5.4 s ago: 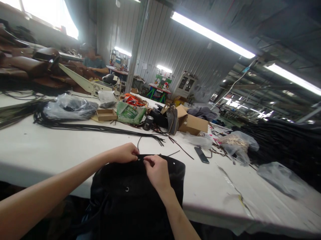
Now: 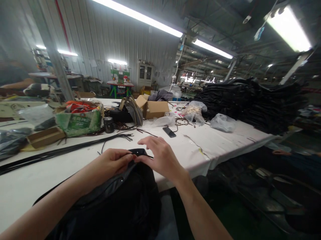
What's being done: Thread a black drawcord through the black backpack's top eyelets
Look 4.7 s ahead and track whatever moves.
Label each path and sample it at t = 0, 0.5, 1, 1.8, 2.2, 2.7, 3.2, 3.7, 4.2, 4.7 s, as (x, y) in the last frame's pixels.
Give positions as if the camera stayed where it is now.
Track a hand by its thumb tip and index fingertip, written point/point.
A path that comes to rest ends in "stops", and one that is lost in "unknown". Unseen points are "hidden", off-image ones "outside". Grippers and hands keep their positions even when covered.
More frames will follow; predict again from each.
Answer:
black backpack: (110, 203) (110, 203) (98, 211) (98, 219) (97, 219) (98, 223) (99, 224) (98, 221) (98, 216) (95, 210)
black drawcord: (139, 156) (119, 156) (133, 168) (142, 173) (140, 173) (142, 169) (144, 169) (148, 168) (179, 161) (188, 163)
left hand: (138, 155)/(135, 165) (116, 159)/(119, 161) (127, 168)/(125, 177) (139, 176)/(137, 185) (137, 174)/(134, 183) (138, 171)/(135, 180) (142, 173)/(138, 181) (144, 170)/(144, 177) (121, 186)/(122, 169) (124, 201)/(135, 176)
right hand: (137, 156)/(139, 147) (138, 163)/(146, 150) (143, 172)/(151, 157) (147, 173)/(146, 164) (148, 174)/(145, 164) (146, 173)/(144, 164) (146, 172)/(146, 164) (148, 168)/(150, 168) (209, 149)/(210, 154) (225, 149)/(230, 154)

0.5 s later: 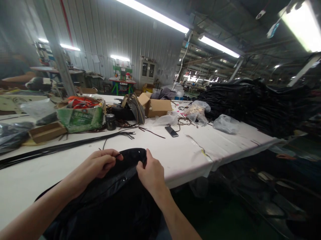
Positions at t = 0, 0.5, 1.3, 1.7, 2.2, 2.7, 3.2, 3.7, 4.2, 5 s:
black backpack: (111, 203) (99, 211) (99, 219) (98, 220) (99, 223) (99, 224) (99, 221) (99, 216) (96, 209) (100, 217)
black drawcord: (122, 155) (136, 168) (145, 173) (143, 173) (145, 170) (147, 169) (151, 168) (182, 162) (192, 165) (156, 165)
left hand: (119, 159)/(122, 160) (130, 168)/(127, 177) (142, 176)/(140, 186) (139, 175)/(136, 184) (141, 171)/(137, 180) (144, 173)/(141, 181) (147, 170)/(146, 178) (123, 186)/(124, 168) (126, 202)/(137, 176) (151, 182)/(147, 175)
right hand: (140, 162)/(148, 150) (146, 172)/(154, 157) (149, 174)/(149, 164) (151, 174)/(147, 165) (149, 173)/(147, 164) (149, 173)/(149, 164) (151, 169)/(153, 169) (214, 151)/(216, 157) (232, 152)/(237, 158) (144, 150)/(143, 152)

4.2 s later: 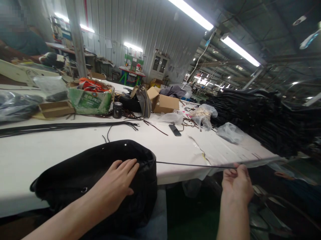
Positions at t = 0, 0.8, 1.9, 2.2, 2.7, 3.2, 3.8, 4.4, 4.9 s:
black backpack: (98, 189) (101, 196) (106, 195) (102, 197) (96, 193) (96, 200) (102, 195) (101, 196) (104, 193)
black drawcord: (193, 165) (159, 159) (154, 163) (126, 161) (140, 155) (154, 150) (155, 152) (153, 152) (154, 149)
left hand: (126, 187)/(139, 166) (153, 174)/(149, 167) (132, 149)/(134, 154) (101, 161)/(99, 170) unknown
right hand: (237, 160)/(240, 167) (150, 142)/(148, 144) (147, 144)/(142, 144) (136, 143)/(127, 139) (62, 203)/(64, 182) (115, 156)/(113, 155) (130, 146)/(131, 148) (128, 146)/(129, 148) (125, 147)/(128, 148)

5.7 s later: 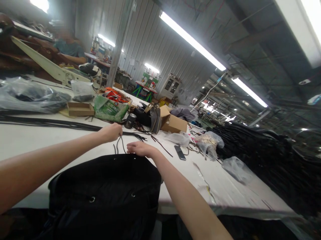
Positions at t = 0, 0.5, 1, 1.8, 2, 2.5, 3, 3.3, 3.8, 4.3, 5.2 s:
black backpack: (104, 201) (107, 205) (97, 227) (107, 231) (105, 234) (120, 235) (120, 235) (120, 235) (120, 235) (120, 235) (95, 233)
black drawcord: (118, 143) (120, 166) (124, 179) (131, 182) (127, 182) (135, 175) (136, 174) (139, 178) (139, 188) (136, 192) (158, 176)
left hand: (118, 137)/(120, 140) (118, 144)/(117, 140) (111, 192)/(94, 202) (124, 177)/(129, 181) (127, 177)/(129, 185) (140, 185)/(142, 190) (139, 188)/(136, 201) (140, 193)/(136, 209) (135, 172)/(133, 174) (143, 177)/(148, 176) (181, 148)/(177, 155)
right hand: (128, 149)/(127, 152) (127, 172)/(128, 175) (127, 190)/(128, 199) (134, 197)/(132, 202) (130, 201)/(129, 205) (131, 195)/(127, 207) (148, 177)/(145, 170) (139, 172)/(130, 173) (143, 170)/(136, 174) (137, 176)/(147, 157) outside/(104, 221)

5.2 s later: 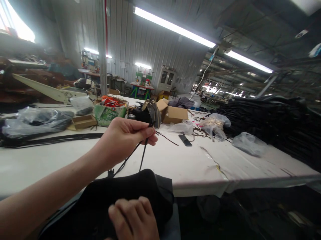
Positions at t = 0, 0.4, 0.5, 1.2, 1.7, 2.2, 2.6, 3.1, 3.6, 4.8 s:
black backpack: (110, 210) (107, 213) (106, 215) (108, 215) (68, 184) (114, 172) (135, 179) (136, 174) stops
black drawcord: (143, 155) (142, 161) (139, 163) (129, 154) (145, 154) (154, 153) (159, 153) (148, 143) (151, 148) (172, 137)
left hand: (159, 129)/(158, 136) (156, 133)/(152, 139) (149, 134)/(147, 143) (133, 128)/(133, 137) unknown
right hand: outside/(113, 198) (102, 218)/(114, 194) (111, 220)/(111, 204) (123, 197)/(121, 201) (101, 128)/(98, 130) (147, 135)/(142, 143) (175, 158)/(168, 158) (151, 146)/(149, 140) (153, 148)/(150, 145) (177, 111)/(177, 115)

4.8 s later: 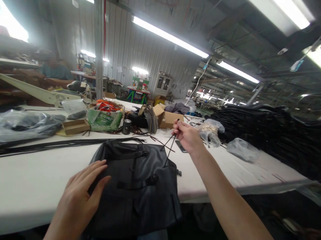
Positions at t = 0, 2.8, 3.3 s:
black backpack: (133, 187) hidden (138, 179)
black drawcord: (171, 145) hidden (176, 171)
small black cord lock: hidden (106, 142) (156, 182)
left hand: (110, 178)/(110, 168) (103, 145)/(104, 142) (147, 190)/(146, 174)

